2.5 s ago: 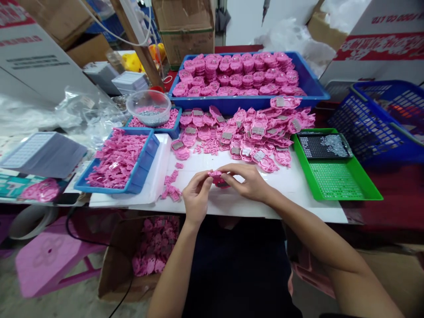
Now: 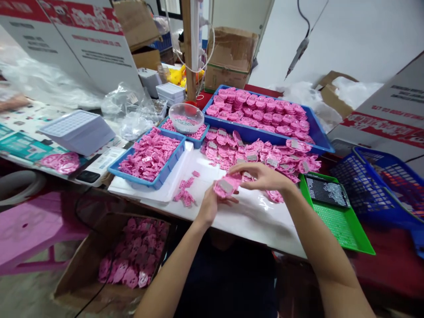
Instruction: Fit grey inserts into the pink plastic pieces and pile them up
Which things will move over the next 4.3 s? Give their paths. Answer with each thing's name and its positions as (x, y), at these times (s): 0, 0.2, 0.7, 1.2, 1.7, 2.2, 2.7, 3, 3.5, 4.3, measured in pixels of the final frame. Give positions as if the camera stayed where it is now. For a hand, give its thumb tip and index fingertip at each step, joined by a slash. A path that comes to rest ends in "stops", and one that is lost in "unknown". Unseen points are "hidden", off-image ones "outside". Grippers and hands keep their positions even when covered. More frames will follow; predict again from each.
pink plastic shell: (225, 186) (224, 185) (219, 191) (220, 193) (225, 198) (227, 202) (231, 198) (228, 196) (226, 198) (225, 198)
small pink plastic clip: (196, 174) (196, 174) (196, 174) (196, 174) (196, 174) (196, 174) (196, 174) (197, 169) (247, 174) (227, 184)
left hand: (219, 181)/(233, 184) (228, 187)/(229, 181) (227, 189)/(220, 182) (227, 190)/(221, 181) (231, 190)/(226, 192) (232, 190)/(228, 195) (235, 187)/(231, 191) (230, 187)/(228, 187) (228, 188)/(224, 185) (221, 187)/(221, 184)
right hand: (237, 182)/(226, 173) (234, 180)/(222, 172) (230, 173)/(227, 173) (231, 175)/(228, 174) (229, 183)/(223, 184) (231, 188)/(224, 191) (214, 170)/(206, 170) (203, 171)/(197, 172) (250, 171)/(244, 175) (230, 186)/(228, 186)

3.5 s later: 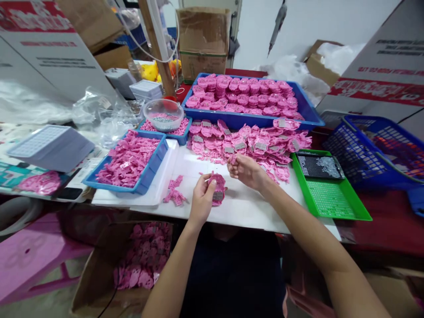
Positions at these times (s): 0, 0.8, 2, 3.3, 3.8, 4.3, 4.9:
pink plastic shell: (217, 188) (216, 188) (216, 183) (215, 183) (218, 188) (239, 147) hidden
small pink plastic clip: (233, 161) (216, 174) (214, 176) hidden hidden hidden hidden
left hand: (216, 178)/(214, 176) (210, 178)/(211, 175) (211, 180)/(212, 173) (208, 184)/(208, 179) (210, 184)/(211, 181) (215, 179)/(212, 171) (213, 184)/(217, 175)
right hand: (235, 156)/(231, 162) (219, 176)/(219, 176) (218, 177)/(214, 174) (219, 180)/(213, 178) (222, 179)/(217, 180) (240, 141)/(237, 132) (198, 149)/(192, 145)

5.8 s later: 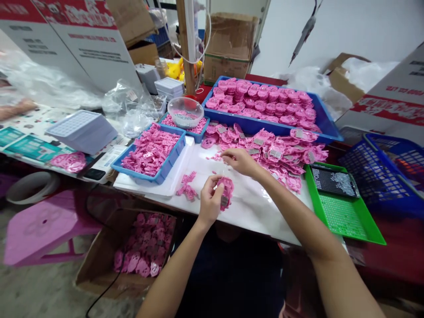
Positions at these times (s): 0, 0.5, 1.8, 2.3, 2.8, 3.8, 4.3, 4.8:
small pink plastic clip: hidden hidden hidden hidden hidden hidden (249, 174) (236, 180)
left hand: (223, 181)/(222, 178) (221, 178)/(217, 174) (232, 182)/(229, 183) (230, 182)/(228, 185) (232, 182)/(229, 185) (236, 183)/(235, 185) (229, 180)/(229, 181) (225, 179)/(225, 177)
right hand: (220, 158)/(219, 161) (214, 153)/(209, 154) (230, 178)/(228, 179) (228, 180)/(226, 181) (207, 166)/(203, 169) (211, 158)/(206, 157) (249, 176)/(245, 169) (239, 184)/(235, 176)

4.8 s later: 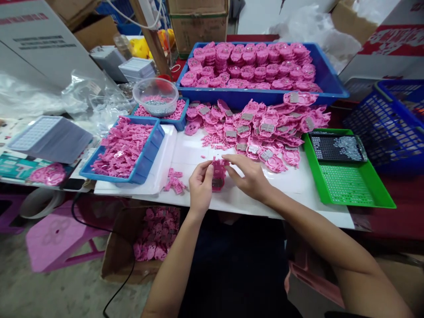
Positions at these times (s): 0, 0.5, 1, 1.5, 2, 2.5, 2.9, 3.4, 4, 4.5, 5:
pink plastic shell: (217, 175) (219, 179) (220, 181) (223, 172) (226, 173) (229, 182) (233, 175) hidden hidden hidden hidden
pink plastic shell: hidden hidden hidden hidden hidden hidden hidden hidden hidden (210, 165) (217, 171)
left hand: (212, 165)/(213, 162) (213, 167)/(213, 165) (214, 168)/(213, 169) (219, 173)/(218, 167) (219, 173)/(219, 169) (219, 171)/(221, 168) (223, 172)/(215, 156) (230, 172)/(229, 165) (224, 167)/(225, 164) (202, 161)/(212, 156) (220, 170)/(215, 163)
right hand: (227, 168)/(221, 159) (227, 170)/(214, 160) (227, 171)/(212, 162) (226, 173)/(219, 169) (227, 173)/(222, 170) (230, 173)/(225, 172) (233, 153)/(232, 159) (270, 89)/(265, 96) unknown

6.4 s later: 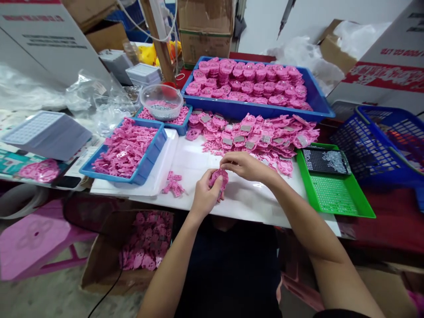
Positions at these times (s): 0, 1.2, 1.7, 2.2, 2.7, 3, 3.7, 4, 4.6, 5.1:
pink plastic shell: (219, 181) (218, 183) (217, 179) (213, 173) (214, 175) (212, 175) (212, 178) (212, 177) (213, 178) (216, 181)
small pink plastic clip: hidden hidden (181, 167) (228, 160) (227, 165) (221, 173) (225, 162) (231, 158) (224, 163) (213, 168)
left hand: (224, 174)/(223, 175) (222, 170)/(220, 177) (221, 173)/(220, 172) (216, 169)/(213, 163) (216, 171)/(214, 165) (214, 170)/(213, 166) (215, 170)/(214, 167) (214, 170)/(214, 168) (210, 168)/(214, 167) (210, 168)/(216, 169)
right hand: (222, 166)/(222, 170) (193, 162)/(188, 166) (186, 170)/(186, 171) (228, 154)/(224, 149) (224, 168)/(227, 167) (217, 176)/(222, 175) (227, 167)/(223, 156) (234, 161)/(229, 155) (223, 168)/(221, 160) (219, 172)/(211, 166)

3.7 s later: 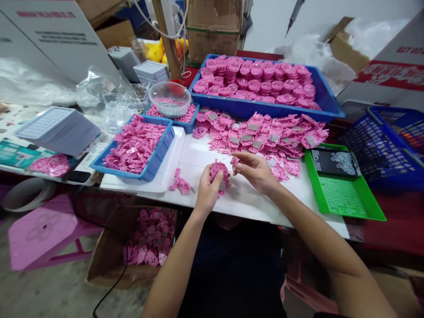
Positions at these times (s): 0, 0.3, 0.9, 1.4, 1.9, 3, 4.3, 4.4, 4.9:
small pink plastic clip: (235, 161) (241, 157) (233, 162) (222, 166) hidden hidden hidden hidden hidden
left hand: (224, 169)/(222, 166) (223, 168)/(222, 167) (219, 167)/(222, 166) (219, 167)/(225, 168) (221, 172)/(225, 166) (223, 173)/(222, 170) (228, 172)/(231, 170) stops
right hand: (237, 166)/(232, 155) (244, 161)/(239, 154) (232, 167)/(230, 159) (228, 171)/(219, 165) (228, 172)/(223, 162) (229, 172)/(226, 171) (233, 124)/(231, 120) (239, 122)/(237, 118) (241, 122)/(240, 120)

